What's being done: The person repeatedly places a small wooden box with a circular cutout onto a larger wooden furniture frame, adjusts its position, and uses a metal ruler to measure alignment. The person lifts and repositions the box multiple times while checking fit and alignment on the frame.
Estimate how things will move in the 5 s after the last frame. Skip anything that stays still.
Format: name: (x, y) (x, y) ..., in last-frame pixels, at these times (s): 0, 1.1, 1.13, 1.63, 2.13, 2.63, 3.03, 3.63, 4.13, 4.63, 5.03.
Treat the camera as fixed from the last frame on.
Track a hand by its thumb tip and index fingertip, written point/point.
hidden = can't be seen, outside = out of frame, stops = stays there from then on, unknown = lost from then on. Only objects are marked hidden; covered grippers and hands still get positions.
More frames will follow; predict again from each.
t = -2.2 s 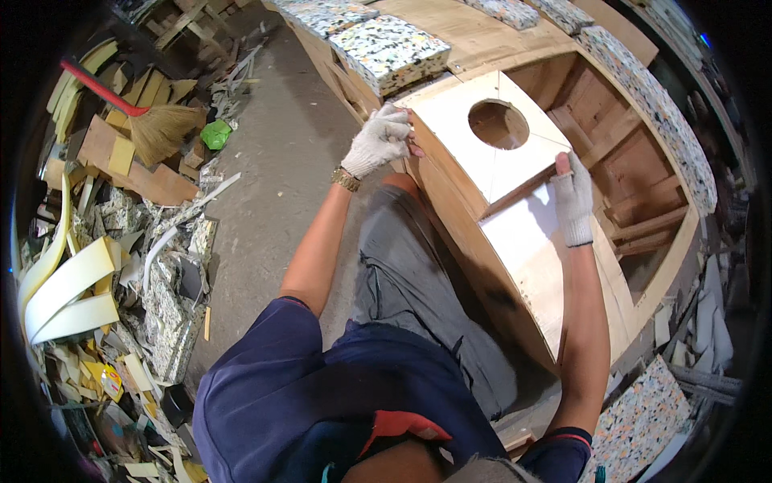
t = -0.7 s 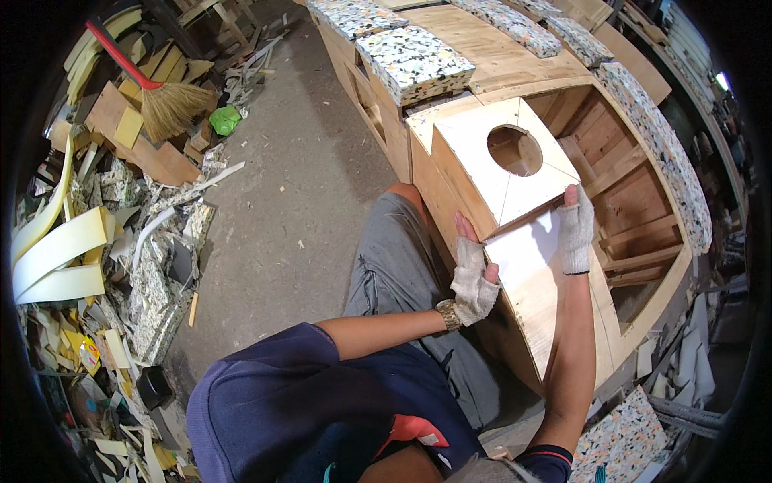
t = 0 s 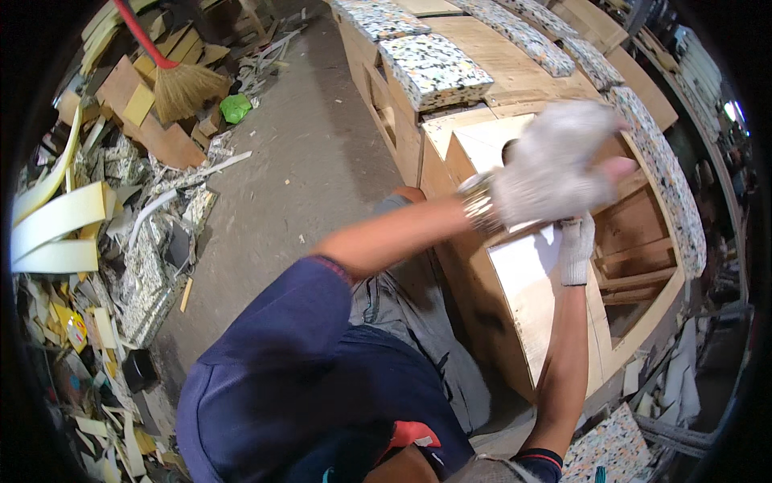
small wooden box with circular cutout: (485, 155) (510, 173) stops
left hand: (621, 175)/(612, 129) (628, 188)/(614, 178) (629, 189)/(615, 179) (622, 199)/(610, 189) (617, 202)/(604, 190) stops
right hand: (573, 197)/(559, 194) (606, 209)/(595, 206) (605, 211)/(597, 212) (580, 220)/(580, 232) (579, 221)/(582, 237) (577, 223)/(577, 232) (574, 222)/(574, 231) stops

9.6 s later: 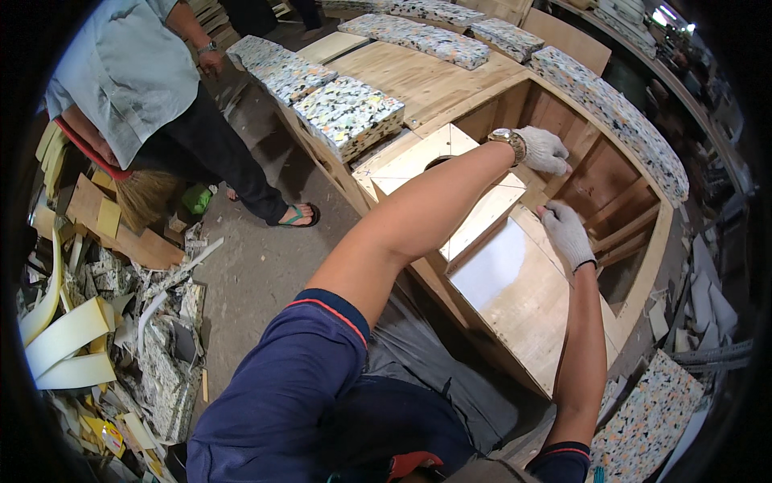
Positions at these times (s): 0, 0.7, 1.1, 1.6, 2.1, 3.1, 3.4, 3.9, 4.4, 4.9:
left hand: (570, 174)/(554, 166) (569, 173)/(555, 165) (570, 174)/(553, 167) (572, 175)/(553, 166) (576, 173)/(563, 160) (606, 295)/(605, 282) (608, 296)/(608, 282) (609, 296)/(608, 282) (611, 293)/(610, 281) (615, 291)/(615, 279)

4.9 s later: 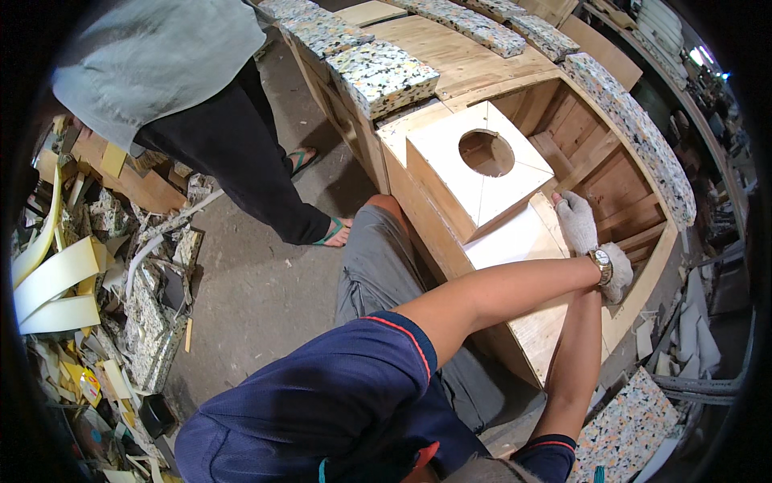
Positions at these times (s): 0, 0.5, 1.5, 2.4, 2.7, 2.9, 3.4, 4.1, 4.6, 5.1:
small wooden box with circular cutout: (478, 170) (478, 170) (474, 167) (433, 146) (464, 160) (472, 162) stops
long metal ruler: hidden hidden (551, 404) (549, 386) (552, 382) (567, 370) (610, 434) (683, 267) (463, 262) (454, 256)
left hand: (610, 293)/(611, 283) (595, 322)/(610, 297) (446, 219)/(396, 176) (402, 205)/(376, 177) (438, 220)/(387, 181) (447, 229)/(396, 187) (431, 239)/(396, 187) (380, 195)/(364, 176) (332, 164)/(345, 147) (369, 153)/(368, 140)
right hand: (554, 194)/(559, 206) (558, 193)/(564, 195) (550, 427)/(549, 432) (480, 431)/(482, 441) (480, 426)/(477, 435) (501, 430)/(497, 432) (567, 454)/(562, 441) (611, 410)/(598, 416) (555, 410)/(564, 420) (530, 402)/(541, 398)

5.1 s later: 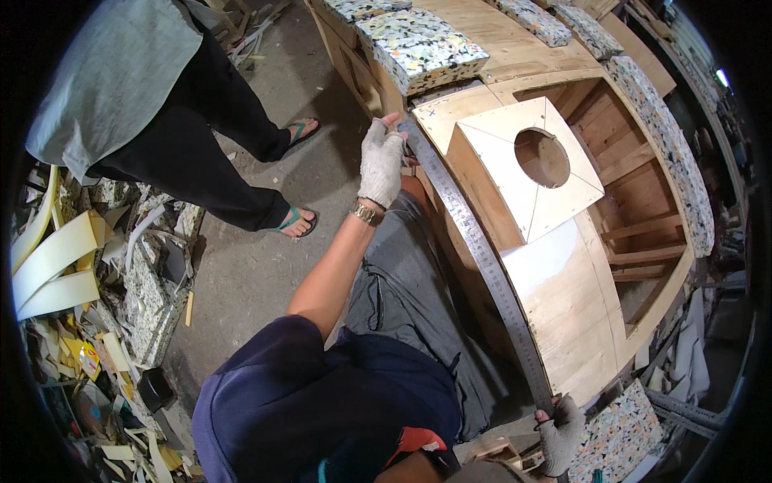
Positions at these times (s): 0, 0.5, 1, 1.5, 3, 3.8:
long metal ruler: (485, 256) (488, 253) (488, 254) (487, 261) (491, 272) (485, 301)
left hand: (403, 132)/(402, 116) (409, 122)/(411, 111) (413, 120)/(414, 111) (408, 120)/(411, 111) (407, 122)/(411, 116) (385, 116)/(391, 105)
right hand: (538, 411)/(548, 408) (546, 397)/(549, 399) (545, 396)/(548, 399) (542, 396)/(546, 400) (542, 397)/(546, 403) (531, 391)/(539, 392)

